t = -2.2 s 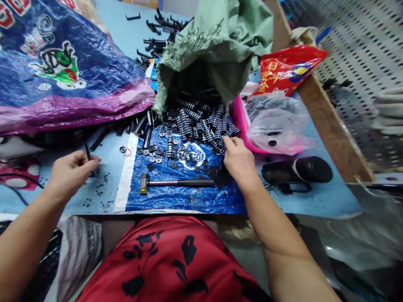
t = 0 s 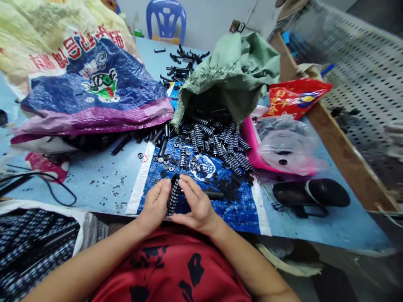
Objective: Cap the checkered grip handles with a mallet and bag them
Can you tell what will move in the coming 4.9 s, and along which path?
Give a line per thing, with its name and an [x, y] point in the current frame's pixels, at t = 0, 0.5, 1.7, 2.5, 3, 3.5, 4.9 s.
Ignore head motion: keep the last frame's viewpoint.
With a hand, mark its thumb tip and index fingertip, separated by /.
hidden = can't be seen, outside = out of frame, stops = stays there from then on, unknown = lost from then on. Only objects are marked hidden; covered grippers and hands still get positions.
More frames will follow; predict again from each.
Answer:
small mallet with yellow tip: [210, 195] [210, 195] [175, 205] [190, 198] stops
black plastic handle bracket: [170, 190] [162, 188] [115, 206] hidden hidden hidden hidden
checkered grip handle: [174, 195] [166, 191] hidden hidden hidden hidden hidden
black plastic handle bracket: hidden hidden hidden hidden [116, 158] [164, 182] [166, 187]
checkered grip handle: hidden hidden hidden [241, 169] [221, 183] [195, 194] [184, 195]
left hand: [173, 182]/[174, 193] [168, 184]/[166, 182] [111, 212]/[103, 204] [124, 148]/[116, 149] [122, 151]/[118, 153] [176, 182]/[174, 185] [171, 186]/[174, 186]
right hand: [170, 216]/[182, 182] [173, 207]/[181, 179] [183, 207]/[180, 201] [241, 175]/[244, 168] [229, 169]/[216, 171] [202, 175]/[187, 179] [182, 207]/[183, 182]

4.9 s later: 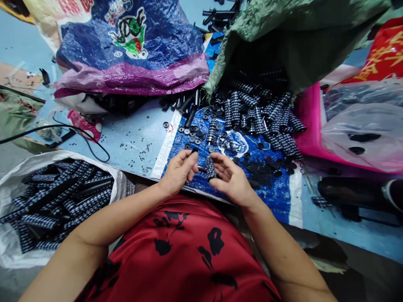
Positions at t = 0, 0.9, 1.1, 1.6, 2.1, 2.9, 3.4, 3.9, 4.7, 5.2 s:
small mallet with yellow tip: [203, 169] [203, 169] [203, 169] [203, 169] [203, 169] [199, 163] [199, 173] [191, 176] [213, 171] [213, 171]
black plastic handle bracket: [192, 156] [197, 165] [197, 160] [194, 169] [192, 165] [173, 156] [149, 166] hidden hidden hidden
checkered grip handle: [210, 168] [205, 164] [208, 165] [200, 171] [196, 170] hidden hidden hidden hidden hidden
checkered grip handle: hidden hidden hidden hidden hidden hidden hidden hidden [281, 138] [275, 148]
left hand: [200, 155]/[200, 158] [203, 164]/[205, 159] [196, 154]/[202, 158] [202, 156]/[202, 160] [201, 163]/[198, 160] [180, 165]/[172, 160] [148, 174]/[144, 170] [122, 181]/[122, 179] [150, 128]/[142, 131] [147, 128]/[143, 129]
right hand: [208, 179]/[210, 154] [201, 171]/[200, 157] [202, 183]/[209, 152] [194, 185]/[213, 157] [190, 184]/[206, 155] [194, 169]/[192, 163] [197, 176]/[196, 170] [196, 173]/[198, 167] [282, 147]/[285, 142] [275, 156]/[282, 144]

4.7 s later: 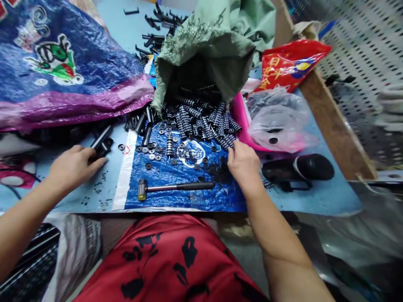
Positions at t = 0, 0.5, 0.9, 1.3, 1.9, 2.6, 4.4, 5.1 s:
black plastic handle bracket: [98, 154] [95, 153] [107, 156] [138, 174] [156, 180] [153, 193] hidden hidden
checkered grip handle: [227, 143] [225, 152] [208, 168] [189, 176] [164, 179] [159, 193] hidden hidden
left hand: [104, 156]/[96, 160] [99, 158]/[94, 160] [113, 157]/[108, 148] [143, 167]/[145, 167] [170, 185]/[165, 184] [161, 186]/[162, 187] unknown
right hand: [229, 150]/[230, 145] [226, 158]/[229, 147] [216, 160]/[203, 158] [190, 159]/[178, 163] [162, 208]/[170, 170] [156, 214]/[166, 179] [173, 191]/[174, 185] [228, 152]/[232, 150]

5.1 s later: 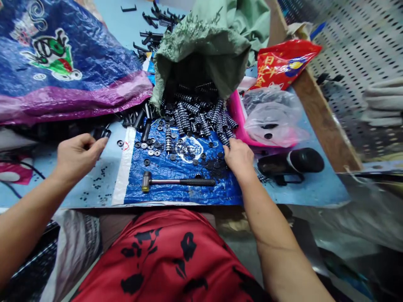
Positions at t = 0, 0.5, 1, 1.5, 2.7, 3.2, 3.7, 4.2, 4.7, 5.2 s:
small mallet with yellow tip: [178, 181] [178, 181] [178, 181] [178, 181] [147, 179] [138, 204] [170, 188] [166, 189] stops
black plastic handle bracket: [103, 136] [134, 171] [164, 174] [160, 175] [132, 175] [129, 178] hidden hidden hidden hidden
checkered grip handle: [224, 138] [214, 169] [186, 177] [168, 180] hidden hidden hidden hidden hidden hidden
black plastic handle bracket: hidden [103, 145] [103, 145] [103, 145] [103, 145] [103, 145] [103, 145] [103, 136] [95, 171] [140, 174]
checkered grip handle: hidden [233, 143] [233, 143] [233, 143] [233, 143] [233, 143] [233, 143] [227, 143] [220, 163] [183, 172]
left hand: [106, 142]/[99, 150] [143, 165]/[142, 165] [178, 179]/[173, 178] [164, 174]/[166, 182] [142, 184]/[133, 179] [128, 191]/[122, 186] unknown
right hand: [226, 147]/[230, 145] [225, 157]/[210, 156] [196, 155]/[180, 160] [164, 202]/[174, 167] [159, 180]/[160, 177] [157, 200]/[152, 194] [191, 171]/[192, 166] [230, 149]/[235, 146] [232, 155]/[216, 154] [189, 154]/[174, 159]

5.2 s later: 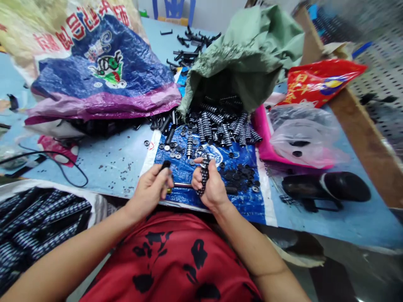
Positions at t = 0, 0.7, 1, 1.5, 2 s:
small mallet with yellow tip: [188, 186] [188, 186] [188, 186] [188, 189] [169, 175]
black plastic handle bracket: [164, 171] [173, 174] [171, 183] [159, 170] [154, 171]
checkered grip handle: [203, 175] [180, 185] [174, 186] hidden hidden
left hand: [172, 172]/[171, 175] [173, 169]/[177, 182] [178, 175]/[182, 175] [164, 176]/[163, 173] [160, 182]/[156, 176]
right hand: [212, 159]/[195, 163] [174, 204]/[188, 167] [172, 202]/[184, 174] [183, 192]/[184, 178] [172, 181]/[172, 177]

